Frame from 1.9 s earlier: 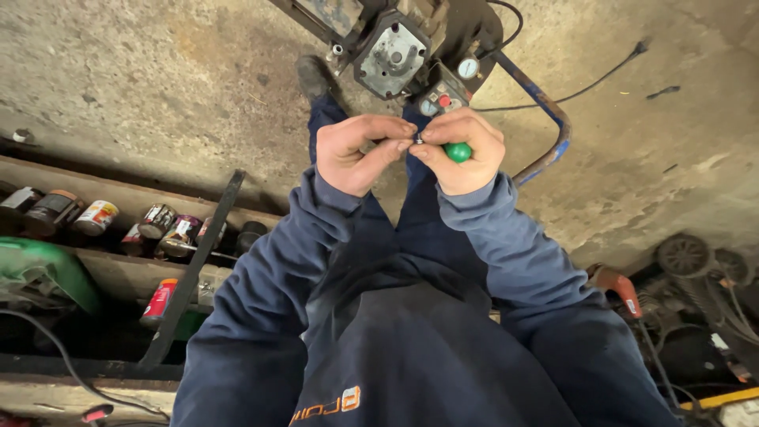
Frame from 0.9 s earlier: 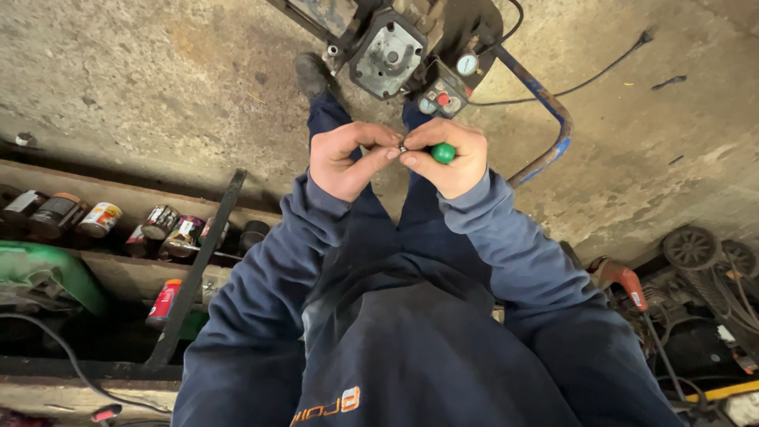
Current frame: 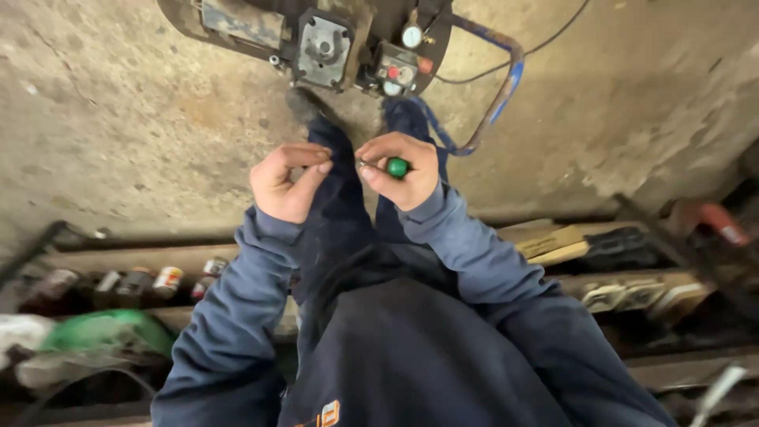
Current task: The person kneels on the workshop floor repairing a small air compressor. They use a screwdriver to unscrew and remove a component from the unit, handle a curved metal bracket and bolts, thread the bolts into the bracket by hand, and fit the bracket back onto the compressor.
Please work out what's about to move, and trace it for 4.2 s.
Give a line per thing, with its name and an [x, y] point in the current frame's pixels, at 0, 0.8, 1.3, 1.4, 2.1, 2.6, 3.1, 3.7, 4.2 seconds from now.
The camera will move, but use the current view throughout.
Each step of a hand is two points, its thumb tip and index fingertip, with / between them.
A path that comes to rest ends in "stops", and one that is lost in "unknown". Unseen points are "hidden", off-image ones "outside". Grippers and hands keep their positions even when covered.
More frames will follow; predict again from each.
green-handled screwdriver: [397, 167] [333, 208] [233, 308] [229, 311] [194, 360] [288, 394] [255, 384] [200, 396] [200, 396]
small silver screw: [362, 164] [302, 225] [270, 259] [263, 265] [246, 264] [246, 264] [246, 264] hidden hidden
left hand: [328, 162]/[320, 160] [339, 246]/[334, 242] [263, 284]/[260, 288] [258, 292]/[253, 297] [254, 338]/[252, 335] [330, 357]/[316, 355] [306, 359]/[289, 370] [262, 315]/[268, 336] [214, 126]/[209, 145]
right hand: [369, 164]/[372, 155] [359, 192]/[354, 184] [252, 285]/[243, 291] [251, 288]/[241, 293] [235, 328]/[219, 330] [272, 358]/[243, 349] [290, 269]/[286, 265] [247, 216]/[237, 199] outside

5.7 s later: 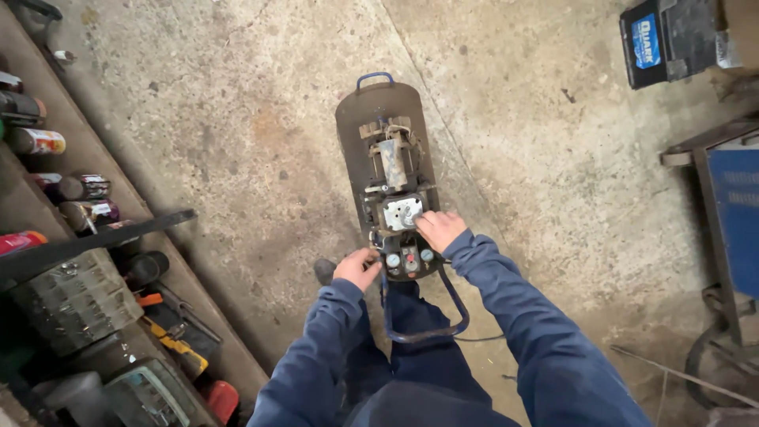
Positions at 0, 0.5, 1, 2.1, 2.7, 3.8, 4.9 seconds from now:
curved flat metal bracket: [407, 216] [407, 216] [407, 216] [407, 216] [407, 216] [390, 207] [409, 238]
left hand: [380, 264]/[375, 256] [383, 260]/[380, 249] [391, 224]/[393, 215] [409, 221]/[403, 213] [408, 223]/[399, 218] [389, 213]/[381, 203] [402, 244]/[400, 245]
right hand: [420, 232]/[417, 222] [413, 236]/[418, 229] [411, 232]/[416, 226] [406, 240]/[413, 235] [420, 237]/[422, 232] [443, 232]/[445, 229] [430, 244]/[425, 246]

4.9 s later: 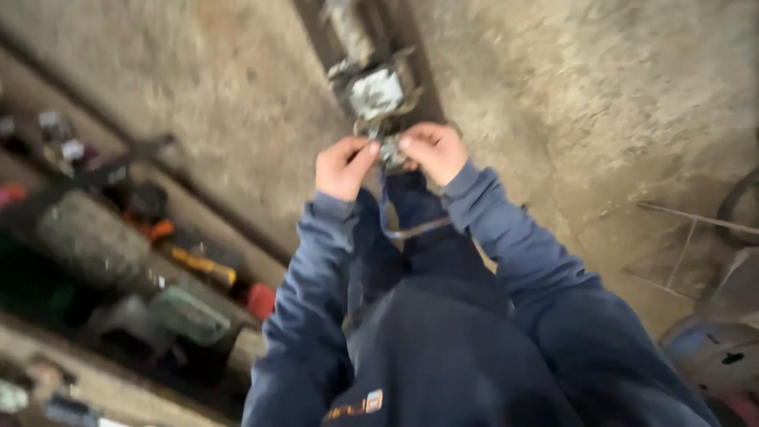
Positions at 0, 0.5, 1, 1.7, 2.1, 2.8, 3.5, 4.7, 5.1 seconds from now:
curved flat metal bracket: [379, 140] [367, 142] [363, 142] [365, 145] [366, 148] [361, 152] [354, 152] [352, 158] [356, 163]
left hand: [372, 148]/[371, 150] [368, 150]/[371, 152] [377, 156]/[378, 152] [377, 159]/[378, 162] [377, 163]/[379, 163] [374, 167]/[375, 165] [372, 165]/[375, 162] [370, 169]/[369, 168] [368, 178]/[366, 181]
right hand: [405, 142]/[400, 145] [400, 148]/[394, 148] [396, 146]/[393, 146] [396, 153]/[392, 156] [397, 158]/[392, 162] [400, 157]/[394, 157] [386, 157]/[385, 164] [383, 168]/[382, 165] [385, 175]/[381, 177]

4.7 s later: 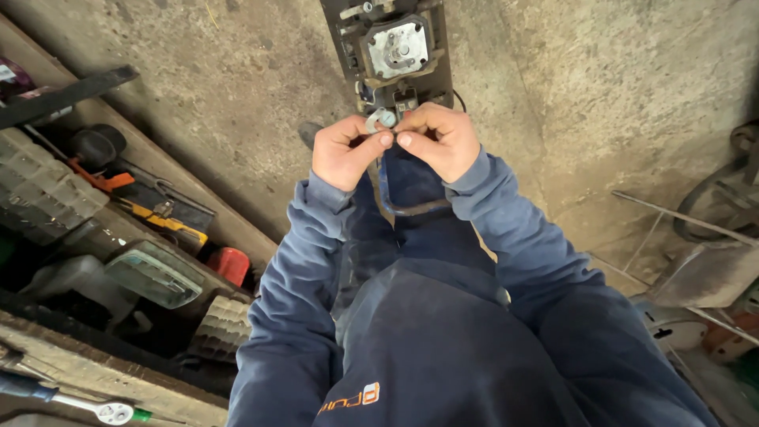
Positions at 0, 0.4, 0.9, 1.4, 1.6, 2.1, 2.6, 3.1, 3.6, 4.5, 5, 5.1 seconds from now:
curved flat metal bracket: [372, 123] [375, 130] [368, 122] [381, 119] [389, 125] [399, 131] [402, 142] [392, 161] [396, 170] [392, 172] stops
left hand: [386, 137]/[384, 136] [383, 148]/[379, 151] [378, 140]/[378, 140] [387, 137]/[386, 136] [392, 144]/[391, 146] [396, 148]/[385, 144] [402, 148]/[399, 138] [398, 148]/[397, 145] [400, 158]/[400, 152] [396, 160]/[395, 156] stops
right hand: [403, 139]/[401, 135] [403, 148]/[397, 149] [406, 143]/[401, 137] [407, 144]/[405, 141] [412, 149]/[408, 151] [428, 143]/[426, 131] [421, 137]/[420, 135] [416, 151]/[415, 148] [418, 158]/[415, 158] [412, 159]/[411, 160] [410, 160]/[407, 157] [421, 148]/[415, 151]

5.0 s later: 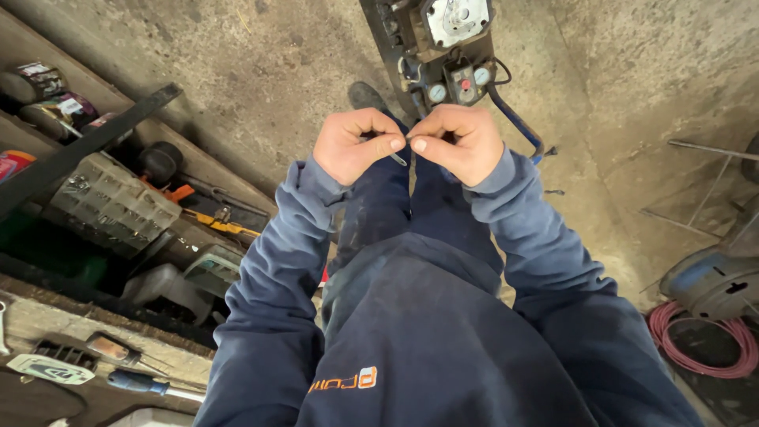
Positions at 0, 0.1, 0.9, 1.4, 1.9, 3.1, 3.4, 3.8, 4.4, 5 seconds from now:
curved flat metal bracket: [398, 155] [397, 154] [401, 172] [405, 151] hidden [380, 122] [392, 95] [393, 87] [399, 39] [398, 47]
curved flat metal bracket: hidden hidden hidden hidden hidden [418, 45] [418, 45] [430, 51] [438, 49] [439, 51]
left hand: [399, 144]/[399, 139] [397, 142]/[397, 138] [399, 165]/[397, 157] [393, 154]/[391, 146] [393, 166]/[391, 157] [368, 107]/[368, 109] [387, 100]/[386, 94] [390, 93]/[387, 79] [400, 52]/[391, 42] [407, 72]/[386, 34]
right hand: [417, 143]/[415, 140] [427, 129]/[422, 132] [417, 170]/[415, 164] [413, 159]/[414, 145] [410, 172]/[409, 165] [450, 84]/[443, 60] [449, 64]/[443, 35] [452, 63]/[451, 51] [461, 59]/[465, 45] [459, 64]/[466, 50]

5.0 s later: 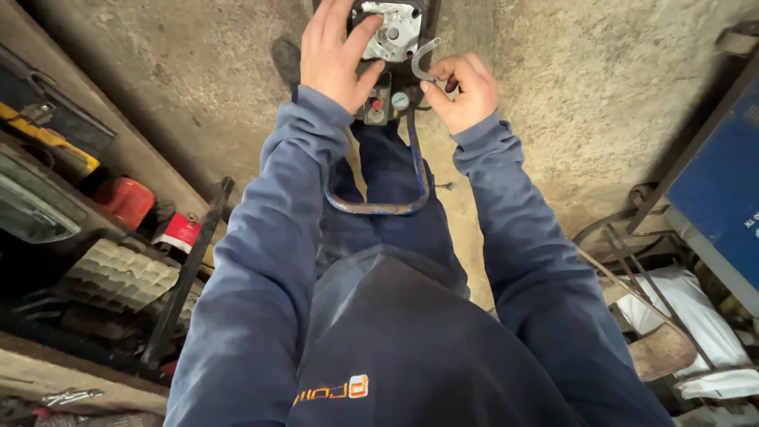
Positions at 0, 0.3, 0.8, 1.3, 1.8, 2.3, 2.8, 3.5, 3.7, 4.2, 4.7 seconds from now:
left hand: [377, 65]/[375, 16] [379, 57]/[374, 14] [387, 53]/[381, 12] [387, 53]/[381, 13] [385, 55]/[378, 15] [386, 54]/[378, 16] [387, 54]/[379, 16] [389, 53]/[379, 14] [387, 52]/[378, 15] [387, 53]/[376, 14] [365, 55]/[358, 18]

